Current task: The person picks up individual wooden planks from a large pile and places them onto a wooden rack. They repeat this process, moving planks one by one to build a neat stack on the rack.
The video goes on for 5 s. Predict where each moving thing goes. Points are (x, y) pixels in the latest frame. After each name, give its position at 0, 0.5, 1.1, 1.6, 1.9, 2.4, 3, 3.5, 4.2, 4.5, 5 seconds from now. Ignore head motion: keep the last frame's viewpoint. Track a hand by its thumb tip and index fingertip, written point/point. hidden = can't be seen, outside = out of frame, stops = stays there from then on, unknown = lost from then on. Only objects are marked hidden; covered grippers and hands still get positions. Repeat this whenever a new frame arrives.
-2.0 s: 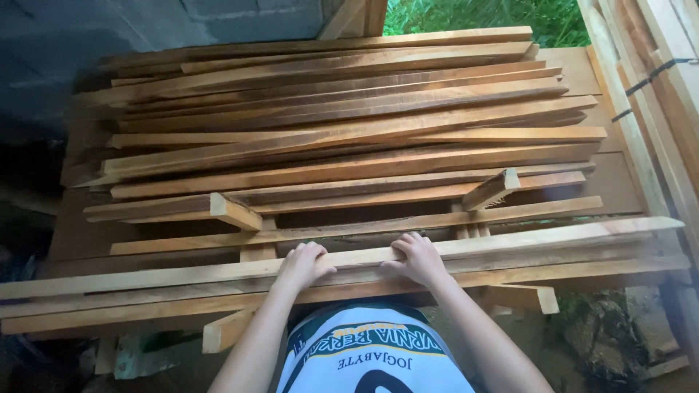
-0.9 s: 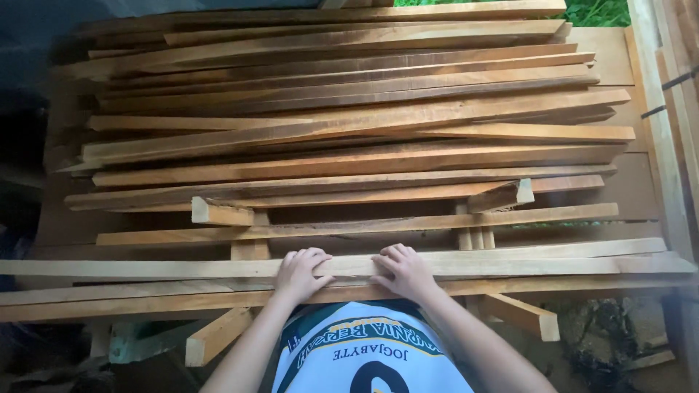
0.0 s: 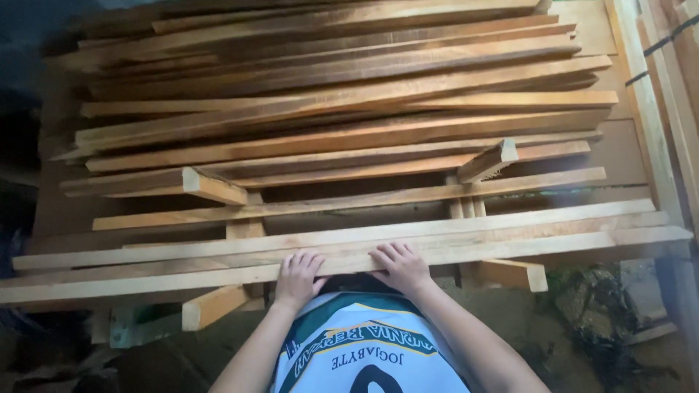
wide honey-colored plank: (344, 100) (344, 100) (344, 100) (344, 100) (344, 100) (344, 100) (344, 100) (344, 100) (344, 100) (349, 115) (344, 150)
left hand: (326, 279)/(323, 260) (327, 274)/(327, 257) (328, 272)/(328, 255) (342, 249)/(327, 227) (340, 239)/(327, 232) (349, 254)/(326, 230) (339, 279)/(340, 260) (336, 274)/(333, 257) (308, 121)/(293, 97) (303, 116)/(290, 112) (297, 122)/(287, 102)
right hand: (372, 271)/(372, 252) (376, 269)/(380, 250) (372, 273)/(374, 253) (362, 272)/(370, 253) (360, 274)/(364, 256) (358, 273)/(354, 254) (341, 245)/(360, 235) (328, 235)/(357, 235) (371, 114)/(383, 82) (371, 106)/(387, 91) (376, 111)/(382, 96)

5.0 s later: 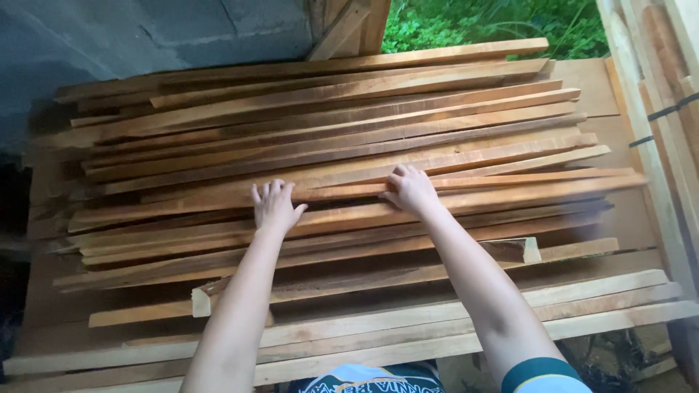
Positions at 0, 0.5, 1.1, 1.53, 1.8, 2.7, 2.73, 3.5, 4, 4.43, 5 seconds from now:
reddish-brown plank: (349, 192) (354, 223) (360, 340) (354, 350) (354, 351) (363, 343) (363, 344) (357, 348) (359, 348) (357, 349) (356, 353)
left hand: (301, 207)/(291, 187) (304, 253)/(295, 240) (338, 359)/(325, 343) (340, 374)/(327, 348) (338, 371)/(324, 349) (347, 375)/(330, 329) (347, 373)/(330, 328) (349, 373)/(331, 332) (352, 379)/(332, 338) stops
right hand: (383, 198)/(387, 182) (396, 234)/(405, 221) (383, 355)/(393, 334) (384, 362)/(390, 343) (383, 361)/(391, 345) (384, 365)/(385, 345) (383, 363)/(383, 344) (376, 363)/(377, 344) (375, 358)/(376, 339) (382, 357)/(380, 341) (366, 368)/(367, 347)

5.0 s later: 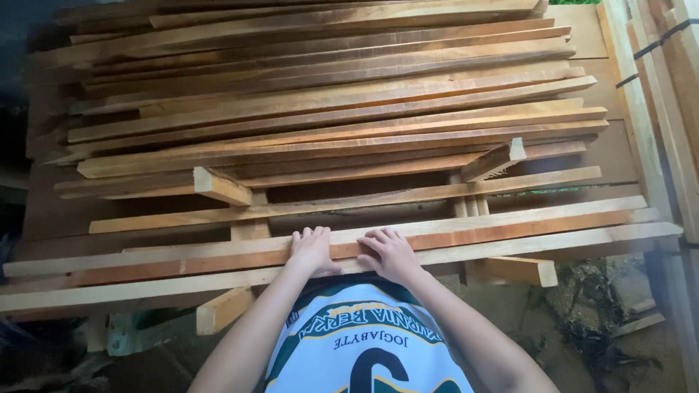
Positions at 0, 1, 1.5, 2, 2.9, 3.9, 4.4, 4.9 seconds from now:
tan plank with dark bark edge: (347, 202) (347, 202) (347, 202) (347, 202) (347, 202) (347, 202) (350, 220) (347, 233)
left hand: (343, 268)/(326, 240) (339, 277)/(332, 235) (348, 279)/(340, 234) (343, 277)/(342, 233) (352, 267)/(352, 238) (350, 216)/(345, 217) (332, 216)/(320, 226) (330, 238)/(320, 231)
right hand: (358, 258)/(360, 240) (364, 227)/(378, 229) (356, 224)/(377, 230) (358, 221)/(377, 230) (351, 226)/(378, 231) (356, 205)/(362, 208) (366, 212)/(383, 219) (370, 236)/(383, 224)

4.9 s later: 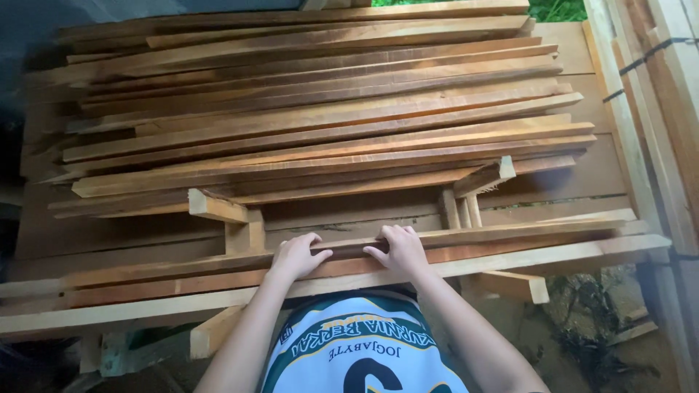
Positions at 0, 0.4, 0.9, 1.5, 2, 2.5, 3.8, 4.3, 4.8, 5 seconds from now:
left hand: (328, 254)/(318, 247) (333, 276)/(321, 249) (332, 274)/(321, 247) (331, 274)/(320, 248) (332, 274)/(321, 248) (330, 274)/(321, 246) (330, 282)/(325, 242) (333, 295)/(328, 244) stops
right hand: (368, 252)/(380, 241) (369, 257)/(374, 242) (365, 256)/(367, 239) (363, 257)/(367, 242) (359, 253)/(366, 250) (357, 256)/(360, 243) (355, 248)/(363, 242) (346, 242)/(373, 251) (343, 238)/(374, 244) (339, 239)/(372, 242)

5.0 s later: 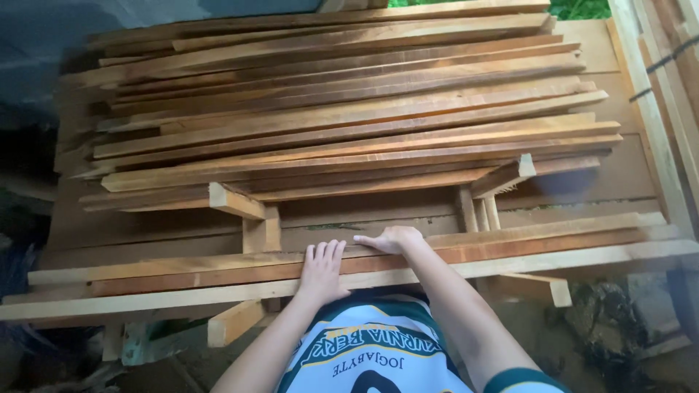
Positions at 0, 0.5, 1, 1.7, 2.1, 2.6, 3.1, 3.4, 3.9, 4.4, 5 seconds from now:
long pale plank with pointed end: (352, 281) (350, 279) (354, 276) (376, 279) (391, 269) (395, 268) (383, 276) (354, 284) (330, 289) (298, 291) (279, 291)
pale cream plank: hidden hidden hidden hidden hidden hidden hidden hidden (319, 261) (295, 262) (276, 262)
reddish-brown plank: (363, 264) (359, 268) (361, 269) (373, 265) (381, 256) (380, 257) (373, 266) (352, 271) (341, 271) (320, 271) (303, 273)
tan plank with dark bark edge: (360, 250) (358, 260) (360, 261) (368, 254) (371, 248) (370, 247) (368, 252) (347, 258) (343, 260) (323, 259) (305, 261)
left hand: (346, 295)/(342, 242) (350, 284)/(340, 240) (350, 285)/(342, 240) (421, 263)/(404, 233) (430, 273)/(420, 230) (427, 279)/(423, 232) (377, 283)/(374, 250) (318, 303)/(320, 316) (304, 282)/(316, 280) (298, 281)/(309, 276) (258, 269)/(269, 279)
right hand: (351, 240)/(384, 244) (362, 291)/(366, 236) (363, 281)/(368, 234) (456, 266)/(455, 278) (472, 240)/(457, 253) (480, 230)/(458, 252) (465, 252)/(456, 265) (359, 269)/(370, 242) (296, 266)/(328, 262) (292, 274)/(320, 260) (279, 272)/(309, 262)

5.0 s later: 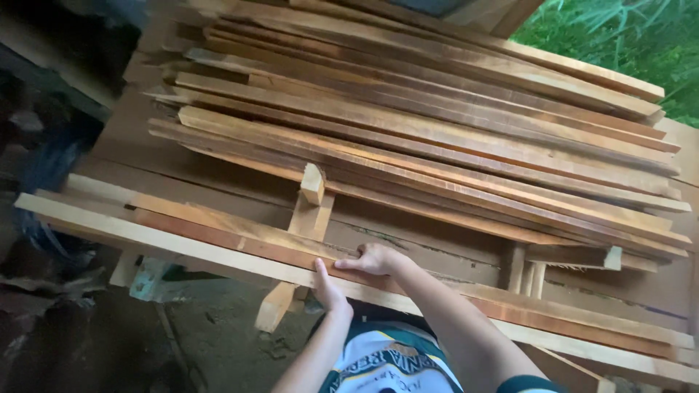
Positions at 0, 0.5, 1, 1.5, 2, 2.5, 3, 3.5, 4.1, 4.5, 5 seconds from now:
long pale plank with pointed end: (319, 281) (371, 302) (383, 310) (383, 264) (378, 258) (385, 264) (385, 264) (385, 264) (407, 260) (410, 259) (405, 264)
pale cream plank: (315, 247) (343, 262) (375, 279) (380, 236) (379, 232) (386, 234) (386, 234) (386, 234) (411, 232) (416, 232) (418, 237)
light brown plank: hidden hidden (373, 296) (378, 252) (376, 248) (384, 252) (384, 252) (384, 252) (409, 249) (413, 249) (415, 256)
reddish-brown plank: (339, 269) (378, 287) (386, 295) (389, 250) (385, 245) (384, 246) (384, 246) (384, 246) (410, 246) (413, 246) (426, 255)
tan plank with dark bark edge: (341, 255) (380, 273) (389, 280) (392, 237) (389, 231) (388, 233) (388, 233) (388, 233) (413, 232) (416, 232) (418, 237)
left hand: (318, 256)/(317, 267) (320, 268)/(324, 271) (326, 273)/(341, 273) (334, 243)/(347, 245) (331, 243)/(325, 245) (430, 299)/(423, 287) (565, 321)/(569, 287) (569, 321)/(570, 285) (612, 328)/(602, 277) (602, 336)/(612, 283) (598, 333)/(613, 285)
right hand: (337, 267)/(360, 265) (437, 304)/(430, 316) (524, 327)/(486, 316) (506, 293)/(489, 297) (492, 295)/(481, 291) (582, 315)/(585, 296) (606, 329)/(628, 308) (608, 330)/(631, 306) (693, 345)/outside (683, 335)/(678, 333) (685, 333)/(675, 322)

